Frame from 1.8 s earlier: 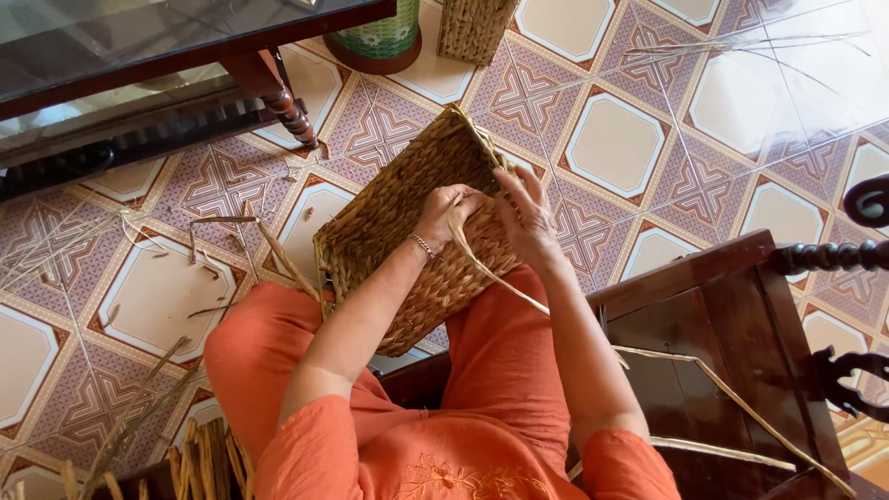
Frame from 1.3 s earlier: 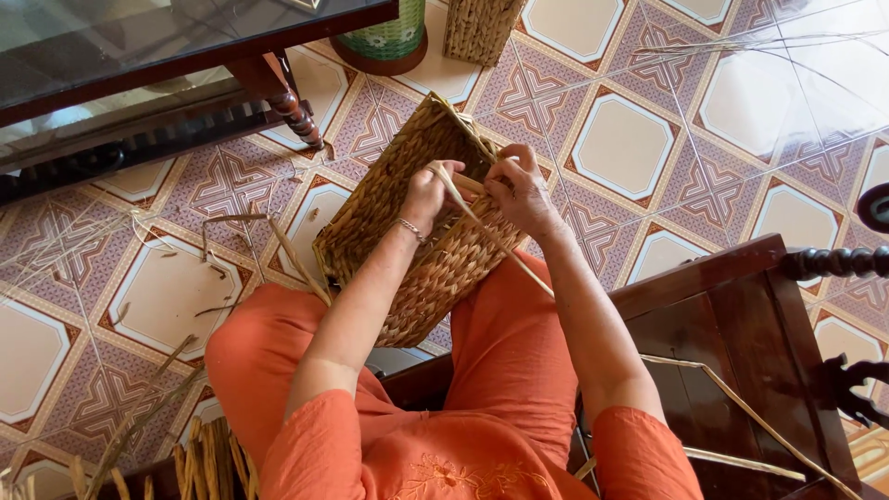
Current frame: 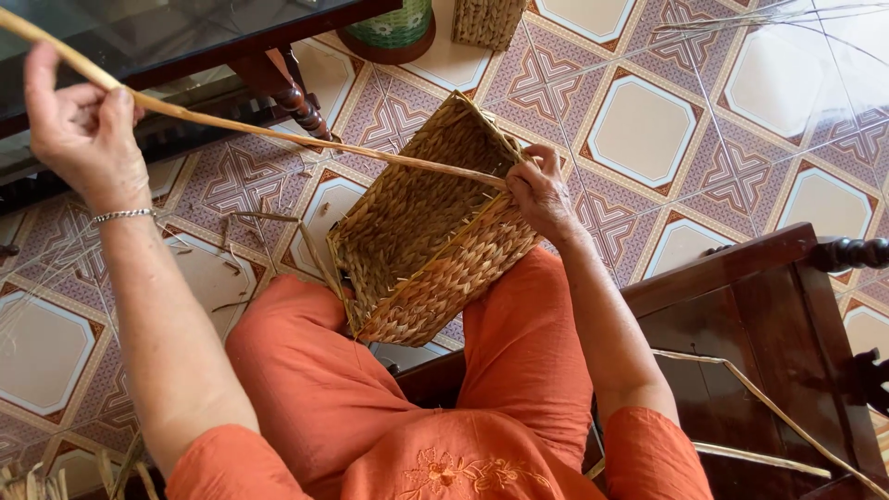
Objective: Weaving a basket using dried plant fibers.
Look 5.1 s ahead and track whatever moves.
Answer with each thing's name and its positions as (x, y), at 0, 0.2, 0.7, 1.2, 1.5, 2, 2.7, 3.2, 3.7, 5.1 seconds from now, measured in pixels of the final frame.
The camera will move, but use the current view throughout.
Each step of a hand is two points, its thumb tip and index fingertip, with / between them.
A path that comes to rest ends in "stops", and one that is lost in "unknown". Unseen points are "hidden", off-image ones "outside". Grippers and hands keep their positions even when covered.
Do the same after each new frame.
long dried fiber weaving strand: (243, 128) (245, 126) (293, 157) (381, 121) (377, 128) (385, 124) (387, 108) (511, 216) (599, 333) (505, 248)
left hand: (117, 100)/(61, 63) (109, 118)/(104, 86) (179, 119)/(231, 142) (482, 178)/(482, 165) (483, 180)/(485, 164) (506, 189)/(500, 175) (494, 179)/(498, 186) (501, 184)/(503, 179) (500, 189)/(508, 184) (500, 211)/(497, 188)
right hand: (512, 180)/(509, 178) (513, 182)/(510, 179) (511, 190)/(511, 180) (511, 189)/(511, 176) (506, 202)/(508, 177) (515, 203)/(510, 169) (505, 200)/(514, 199) (585, 302)/(598, 304) (688, 455)/(702, 459) (505, 262)/(508, 273)

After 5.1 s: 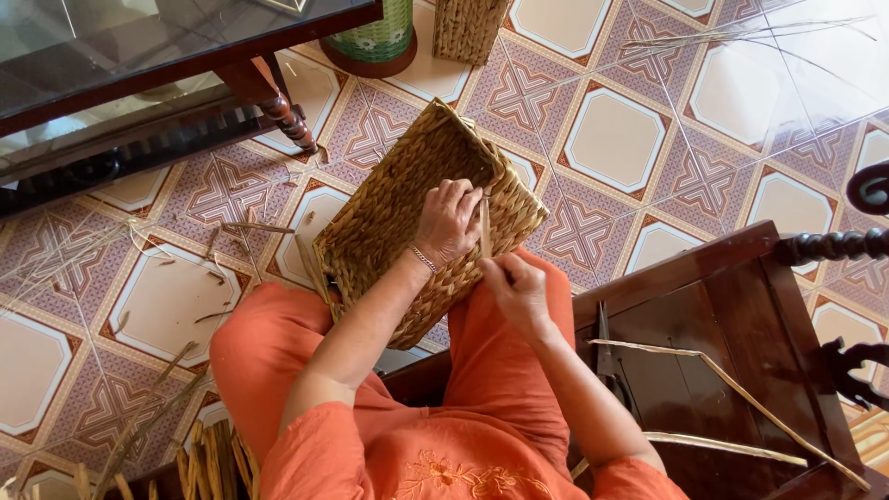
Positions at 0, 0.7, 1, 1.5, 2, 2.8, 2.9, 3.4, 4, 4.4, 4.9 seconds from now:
long dried fiber weaving strand: (486, 247) (507, 233) (403, 140) (302, 122) (264, 97) (347, 142) (349, 123) (379, 141) (364, 144) (376, 113) (389, 97)
left hand: (481, 212)/(478, 188) (464, 186)/(470, 195) (361, 122)/(375, 140) (205, 65)/(160, 50) (127, 20)/outside (391, 137)/(404, 149) (407, 140)/(422, 156) (466, 197)/(467, 184) (475, 198)/(477, 186) (476, 203)/(480, 196) (475, 190)/(478, 185)
right hand: (486, 261)/(490, 271) (483, 204)/(484, 195) (484, 203)/(483, 199) (483, 206)/(484, 196) (486, 213)/(482, 198) (485, 199)/(488, 192) (485, 201)/(488, 195) (488, 213)/(482, 193) (494, 210)/(498, 172) (493, 210)/(499, 204) (487, 206)/(493, 206)

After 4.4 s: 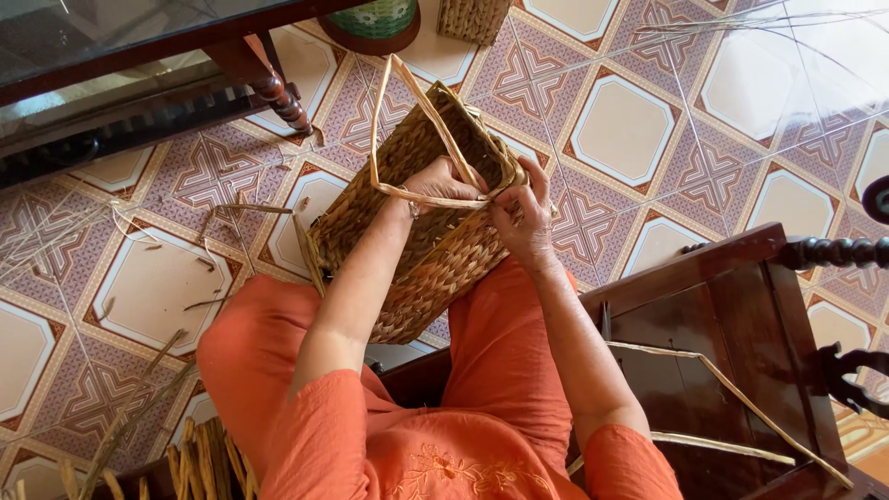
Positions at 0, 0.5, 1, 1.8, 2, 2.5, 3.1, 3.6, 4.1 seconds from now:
long dried fiber weaving strand: (379, 100) (392, 83) (505, 221) (567, 318) (573, 319) (513, 232) (551, 309) (558, 328) (533, 327)
left hand: (480, 198)/(485, 190) (479, 183)/(482, 178) (483, 186)/(479, 172) (492, 184)/(485, 177) (489, 184)/(485, 181) (478, 180)/(475, 173) (493, 194)/(484, 186) (505, 188)/(490, 182) (499, 175)/(486, 180)
right hand: (498, 205)/(505, 200) (493, 201)/(499, 202) (552, 282)/(555, 285) (637, 428)/(647, 433) (645, 425)/(653, 430) (512, 229)/(512, 221) (480, 255)/(489, 260) (496, 277)/(500, 273) (508, 288)/(517, 301)

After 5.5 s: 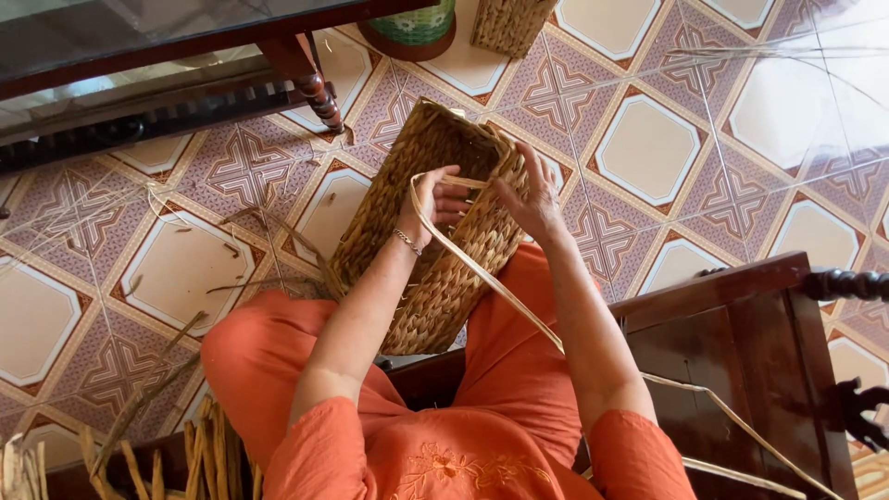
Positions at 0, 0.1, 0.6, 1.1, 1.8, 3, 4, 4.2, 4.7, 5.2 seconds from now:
rectangular woven basket in progress: (433, 229) (435, 228) (446, 217) (446, 218) (445, 220) (448, 220) (453, 219) (451, 218) (454, 215) (447, 209)
long dried fiber weaving strand: (465, 258) (450, 244) (252, 136) (249, 150) (330, 164) (387, 146) (564, 284) (572, 301) (574, 310) (559, 310)
left hand: (438, 166)/(460, 169) (421, 160)/(434, 159) (193, 118)/(206, 123) (118, 117)/outside (345, 157)/(372, 172) (484, 193)/(483, 180) (496, 197)/(495, 188) (488, 200)/(489, 187) (494, 200)/(490, 192) (483, 198)/(475, 200)
right hand: (498, 182)/(522, 139) (500, 191)/(526, 143) (496, 202)/(533, 143) (497, 201)/(535, 144) (493, 201)/(527, 145) (497, 205)/(506, 196) (638, 373)/(645, 374) (655, 415)/(666, 420) (638, 348)/(637, 326) (497, 250)/(514, 262)

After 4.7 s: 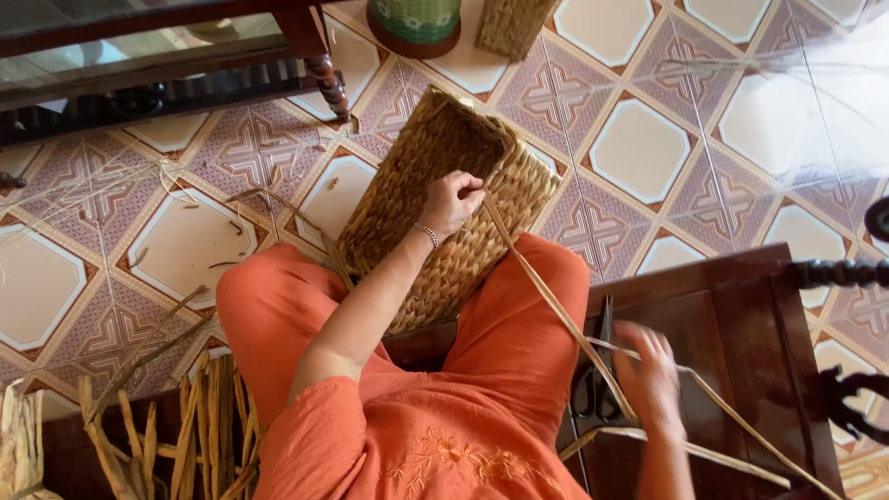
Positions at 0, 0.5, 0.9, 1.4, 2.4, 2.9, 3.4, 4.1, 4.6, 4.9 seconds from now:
long dried fiber weaving strand: (558, 308) (544, 307) (545, 320) (495, 264) (234, 143) (268, 156) (354, 141) (382, 105) (379, 120) (441, 217)
left hand: (485, 195)/(482, 188) (474, 193)/(467, 194) (473, 195)/(465, 198) (466, 182)/(465, 197) (177, 121)/(73, 109) (157, 122)/(170, 155) (453, 194)/(445, 177) (474, 195)/(466, 194) stops
right hand: (618, 348)/(619, 326) (486, 245)/(502, 258) (485, 257)/(497, 271) (491, 205)/(492, 185) (473, 204)/(518, 141) (474, 205)/(521, 145) (478, 203)/(522, 144) (478, 205)/(522, 148) (477, 211)/(487, 212) (517, 254)/(525, 259)

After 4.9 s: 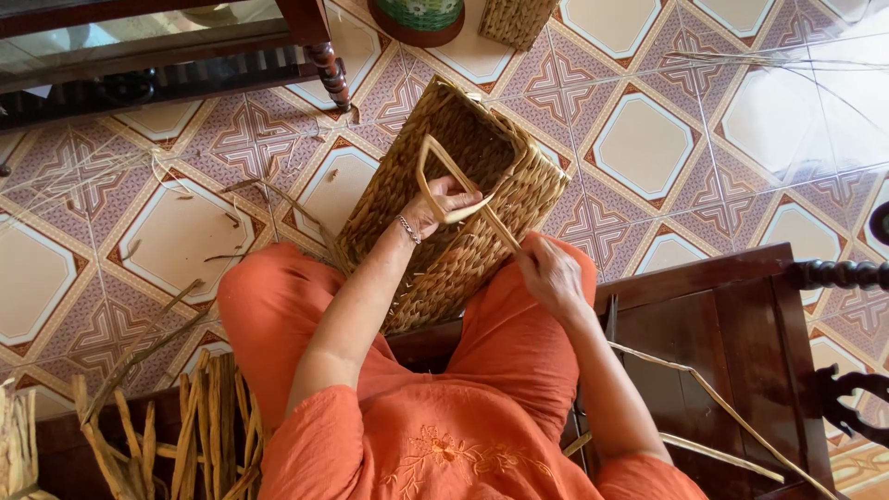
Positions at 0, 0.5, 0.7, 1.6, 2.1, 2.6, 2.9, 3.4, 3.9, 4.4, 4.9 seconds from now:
long dried fiber weaving strand: (447, 215) (565, 310) (560, 311) (546, 303) (465, 275) (474, 272) (382, 163) (266, 145) (304, 151) (381, 153) (394, 112)
left hand: (476, 197)/(476, 193) (480, 194)/(488, 186) (481, 200)/(484, 188) (473, 203)/(472, 203) (488, 213)/(474, 198) (437, 169)/(448, 178) (314, 134)/(328, 139) (205, 126)/(148, 119) (212, 121)/(214, 116) (463, 198)/(459, 182) (477, 205)/(472, 189)
right hand: (523, 255)/(531, 260) (646, 434)/(655, 442) (638, 447)/(653, 438) (489, 253)/(503, 271) (459, 294)/(459, 295) (480, 207)/(517, 136) (484, 206)/(521, 140) (485, 210)/(525, 141) (487, 208)/(530, 142) (489, 207)/(530, 142) (496, 208)/(530, 144)

